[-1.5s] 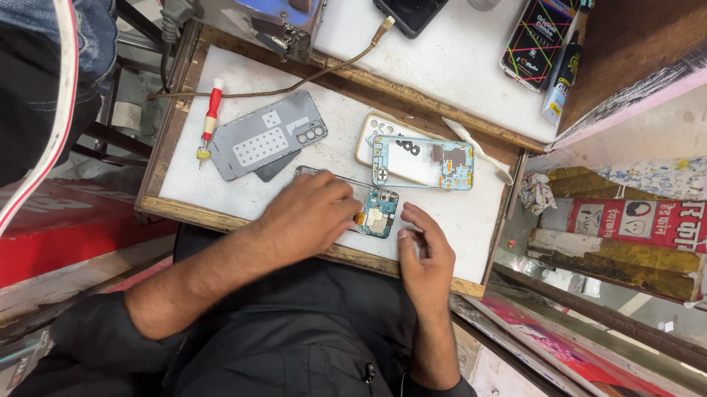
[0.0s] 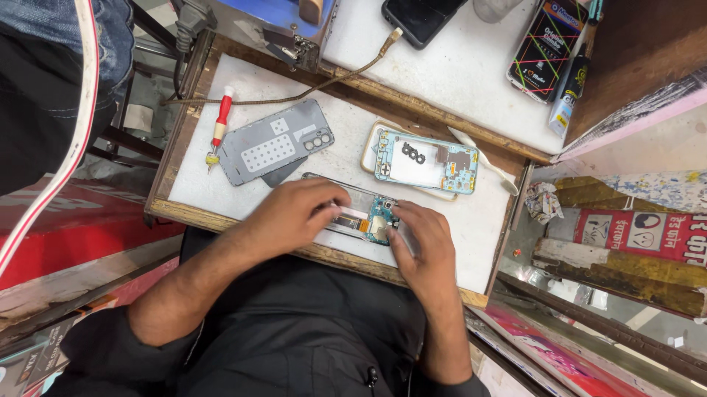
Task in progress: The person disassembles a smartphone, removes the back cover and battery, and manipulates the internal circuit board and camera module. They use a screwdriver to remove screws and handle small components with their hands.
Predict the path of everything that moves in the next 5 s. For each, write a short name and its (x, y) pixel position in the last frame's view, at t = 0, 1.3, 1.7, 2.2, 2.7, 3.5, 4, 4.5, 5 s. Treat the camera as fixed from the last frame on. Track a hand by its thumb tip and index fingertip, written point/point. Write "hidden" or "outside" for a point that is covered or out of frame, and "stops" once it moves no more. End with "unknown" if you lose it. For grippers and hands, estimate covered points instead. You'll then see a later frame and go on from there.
small teal charging sub-board: hidden (302, 207) (302, 202) (304, 207) (313, 206) (301, 214) (297, 204) (294, 193) (401, 165)
left hand: (338, 212)/(343, 200) (295, 192)/(300, 188) (291, 200)/(293, 188) (297, 196)/(296, 188) (311, 210)/(314, 193) (313, 221)/(317, 200) (287, 197)/(298, 177) (305, 199)/(313, 177) (380, 197)/(393, 178)
right hand: (392, 231)/(398, 207) (316, 216)/(308, 197) (313, 210)/(316, 197) (318, 221)/(314, 199) (318, 221)/(329, 211) (322, 220)/(330, 214) (330, 222)/(336, 209) (381, 250)/(395, 208) (375, 250)/(395, 215)

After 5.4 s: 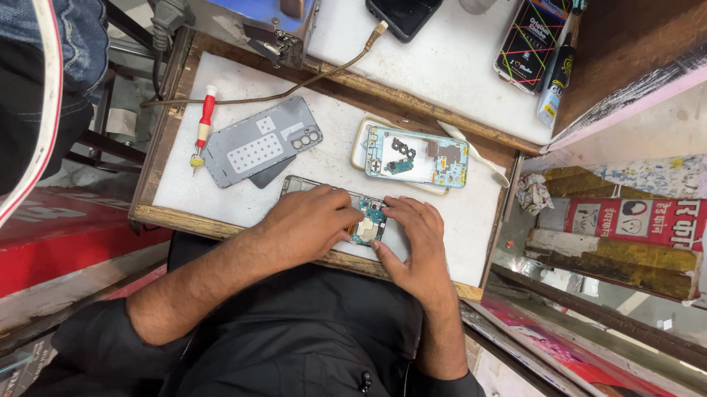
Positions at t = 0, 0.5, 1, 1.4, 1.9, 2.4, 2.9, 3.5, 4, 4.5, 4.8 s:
phone chassis with orange flex cable: (334, 211) (335, 211) (331, 212) (330, 211) (331, 210) (339, 213) (332, 214) (266, 150) stops
teal main circuit board: (369, 222) (369, 222) (369, 222) (369, 224) (369, 226) (374, 235) (371, 229) (368, 221) (372, 192) (384, 188) (396, 187)
left hand: (345, 241)/(357, 219) (335, 248)/(359, 206) (349, 221)/(366, 195) (353, 216)/(362, 206) (356, 229)/(364, 202) (339, 246)/(355, 212) (338, 245)/(347, 204) (343, 218)/(346, 188) (355, 193)/(355, 171) (370, 187)/(371, 172) (382, 184)/(382, 169)
right hand: (373, 246)/(384, 210) (393, 241)/(407, 207) (392, 232)/(387, 201) (384, 223)/(384, 209) (379, 227)/(390, 208) (381, 241)/(403, 208) (380, 237)/(388, 222) (381, 218)/(401, 174) (375, 206)/(399, 171) (384, 204)/(413, 175) (392, 201)/(422, 175)

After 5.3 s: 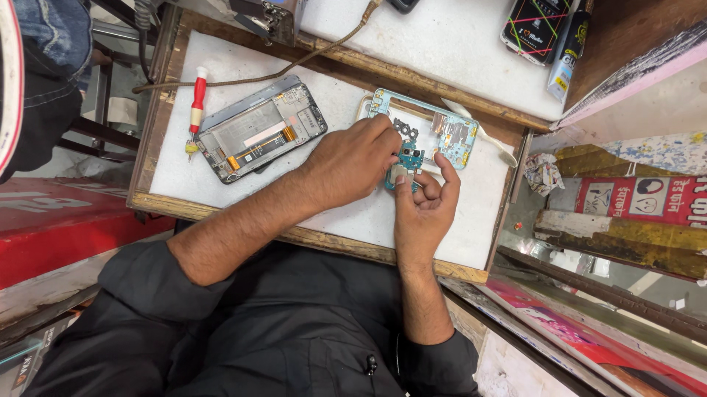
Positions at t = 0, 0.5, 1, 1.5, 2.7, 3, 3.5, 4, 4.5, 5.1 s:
teal main circuit board: (404, 170) (406, 172) (404, 179) (404, 180) (424, 172) (418, 167) (435, 168) (422, 176) (412, 171) (414, 174)
left hand: (391, 162)/(389, 150) (395, 151)/(401, 137) (388, 162)/(391, 153) (388, 175)/(391, 162) (394, 167)/(405, 158) (389, 163)/(400, 158) (400, 159)/(415, 143) (404, 179)/(409, 165) (402, 161)/(407, 151) (397, 172)/(404, 164)
right hand: (403, 180)/(438, 156) (406, 180)/(438, 157) (407, 182)/(392, 172) (408, 183)/(390, 177) (425, 172)/(428, 152) (419, 171)/(422, 151) (444, 175)/(458, 147) (440, 175)/(434, 147) (420, 178)/(407, 167) (430, 177)/(409, 170)

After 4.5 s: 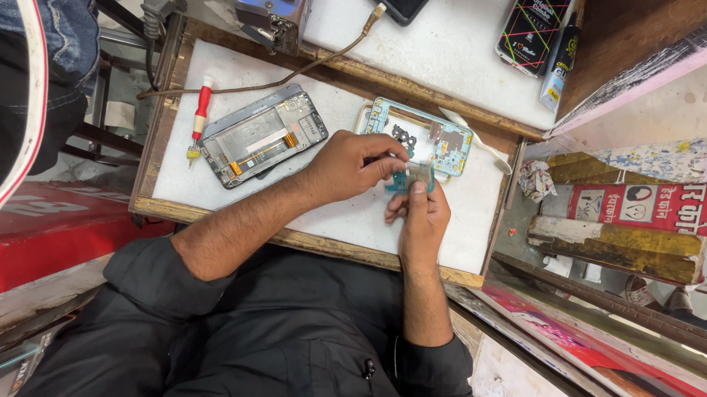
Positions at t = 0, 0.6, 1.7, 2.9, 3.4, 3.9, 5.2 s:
teal main circuit board: (410, 178) (412, 180) (399, 183) (393, 216) (387, 218) (386, 206) (406, 200)
left hand: (401, 168)/(405, 158) (395, 178)/(403, 170) (391, 179)/(397, 172) (379, 224)/(389, 207) (385, 228)/(391, 204) (372, 210)/(376, 195) outside/(262, 384)
right hand: (418, 184)/(405, 173) (427, 183)/(407, 176) (418, 185)/(396, 179) (395, 215)/(382, 209) (401, 216)/(383, 216) (392, 213)/(397, 202) (394, 201)/(404, 191)

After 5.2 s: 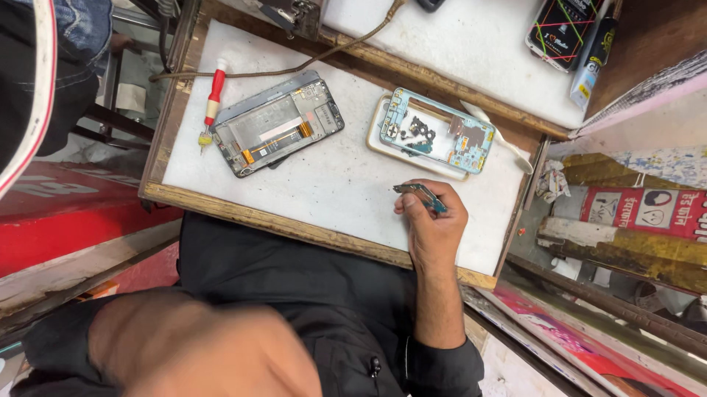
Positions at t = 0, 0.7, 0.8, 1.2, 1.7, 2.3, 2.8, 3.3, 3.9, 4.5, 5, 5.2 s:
teal main circuit board: (421, 196) (418, 193) (417, 193) (420, 197) (417, 197) (418, 200) (419, 201) (417, 197) (401, 191) (400, 182) (398, 185) (401, 189)
small thin metal blade: hidden (238, 21) (238, 42) (388, 194) (394, 193) hidden hidden (392, 193) (380, 188) (386, 181) (385, 184) (387, 187)
left hand: outside/(275, 390) (224, 12)/(217, 21) (241, 31)/(223, 40) (385, 200)/(388, 186) (389, 198)/(392, 184) (385, 198)/(387, 192) (388, 199)/(390, 200) (389, 196)/(389, 188) (371, 191)/(376, 183) (384, 181)/(385, 174) (385, 184)/(387, 179) (386, 187)/(387, 183)
right hand: (409, 197)/(419, 187) (410, 198)/(426, 187) (409, 199)/(425, 188) (410, 202)/(426, 188) (403, 202)/(419, 191) (405, 204)/(418, 193) (409, 203)/(420, 192) (400, 200)/(422, 182) (403, 194)/(404, 180) (407, 190)/(409, 179) (401, 193)/(403, 183) (402, 194)/(403, 185)

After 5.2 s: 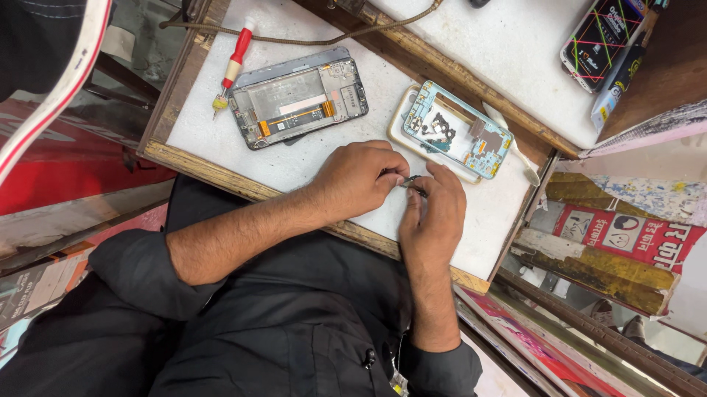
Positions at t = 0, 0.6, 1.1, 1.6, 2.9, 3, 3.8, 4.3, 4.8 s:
teal main circuit board: (413, 184) (410, 188) (409, 187) (410, 188) (413, 182) (411, 177) (402, 175) stops
small thin metal blade: (400, 181) (398, 185) (396, 186) hidden (414, 172) (415, 170) (398, 171) stops
left hand: (399, 180)/(400, 176) (394, 185)/(394, 183) (393, 187)/(392, 184) (389, 168)/(386, 161) (403, 175)/(404, 174) (402, 171)/(402, 168) (384, 173)/(395, 162) (393, 168)/(396, 164) (393, 168)/(393, 166)
right hand: (414, 190)/(418, 181) (417, 197)/(413, 190) (416, 197)/(412, 193) (419, 198)/(416, 195) (407, 192)/(420, 187) (407, 187)/(419, 182) stops

